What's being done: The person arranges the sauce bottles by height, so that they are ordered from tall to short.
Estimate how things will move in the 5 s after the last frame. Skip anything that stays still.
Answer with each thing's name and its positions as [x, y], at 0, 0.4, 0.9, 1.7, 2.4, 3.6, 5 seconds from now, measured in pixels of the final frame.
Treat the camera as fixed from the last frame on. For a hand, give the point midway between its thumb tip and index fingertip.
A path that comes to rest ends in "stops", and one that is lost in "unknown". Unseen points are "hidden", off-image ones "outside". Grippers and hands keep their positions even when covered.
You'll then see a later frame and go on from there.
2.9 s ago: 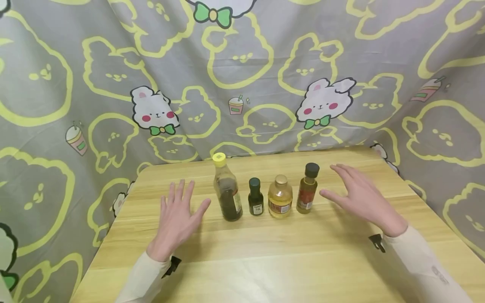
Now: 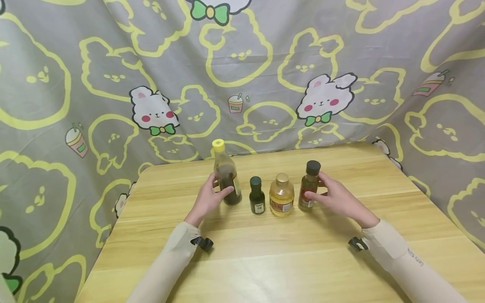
tall yellow-capped dark sauce bottle: [227, 175] [226, 166] [225, 161] [227, 157] stops
left hand: [229, 180] [228, 172] [228, 166] [229, 162] [229, 161] [229, 160] [241, 180]

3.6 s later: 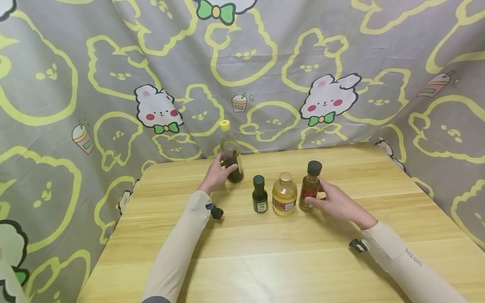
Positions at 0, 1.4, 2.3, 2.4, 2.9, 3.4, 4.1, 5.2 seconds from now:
black-capped red-label bottle: [310, 188] [310, 188] [310, 188] [310, 188] [310, 187] [309, 187] [302, 169] [283, 157]
left hand: [232, 159] [244, 178] [259, 194] stops
right hand: [307, 190] [311, 187] [311, 183] [310, 183] [310, 183] [310, 182] [303, 165] [282, 151]

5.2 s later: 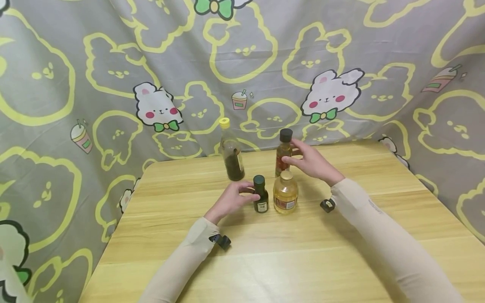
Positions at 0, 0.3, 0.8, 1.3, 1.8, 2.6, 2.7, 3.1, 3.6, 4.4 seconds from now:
black-capped red-label bottle: [283, 155] [275, 154] [267, 154] [262, 155] stops
right hand: [283, 149] [275, 149] [267, 148] [260, 149] [261, 151] [260, 151] [260, 151] [259, 152] [266, 148] [286, 149]

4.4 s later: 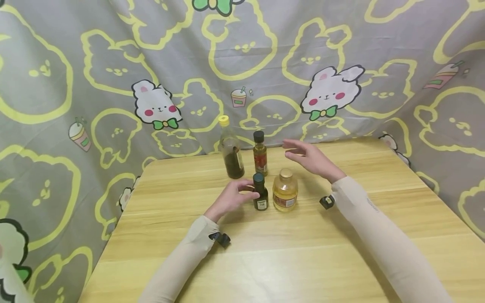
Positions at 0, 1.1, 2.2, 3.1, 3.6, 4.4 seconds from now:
round golden liquid bottle: [285, 191] [285, 191] [286, 191] [283, 190] [286, 178] [284, 166]
right hand: [285, 147] [289, 178] [286, 185] [284, 183] [287, 171] [286, 156]

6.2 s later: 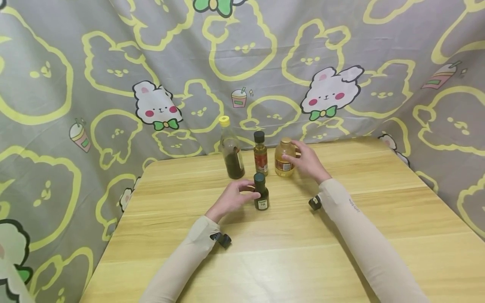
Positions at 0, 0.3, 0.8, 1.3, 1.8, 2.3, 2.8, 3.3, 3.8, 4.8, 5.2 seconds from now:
small dark green bottle: [261, 193] [261, 193] [261, 193] [261, 193] [261, 193] [261, 193] [261, 193] [261, 193] [264, 192] [294, 169] [302, 161]
left hand: [261, 191] [261, 191] [261, 191] [259, 189] [246, 185] [228, 171] [226, 157] [233, 153] stops
right hand: [287, 148] [287, 148] [291, 148] [282, 165] [268, 182] [261, 189] [261, 190] [260, 193] [264, 192] [297, 169] [305, 159]

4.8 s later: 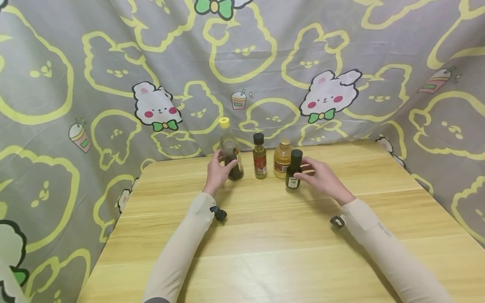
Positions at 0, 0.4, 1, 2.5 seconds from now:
small dark green bottle: [293, 171] [301, 163] [303, 158] [305, 158]
right hand: [296, 170] [304, 161] [306, 155] [307, 155]

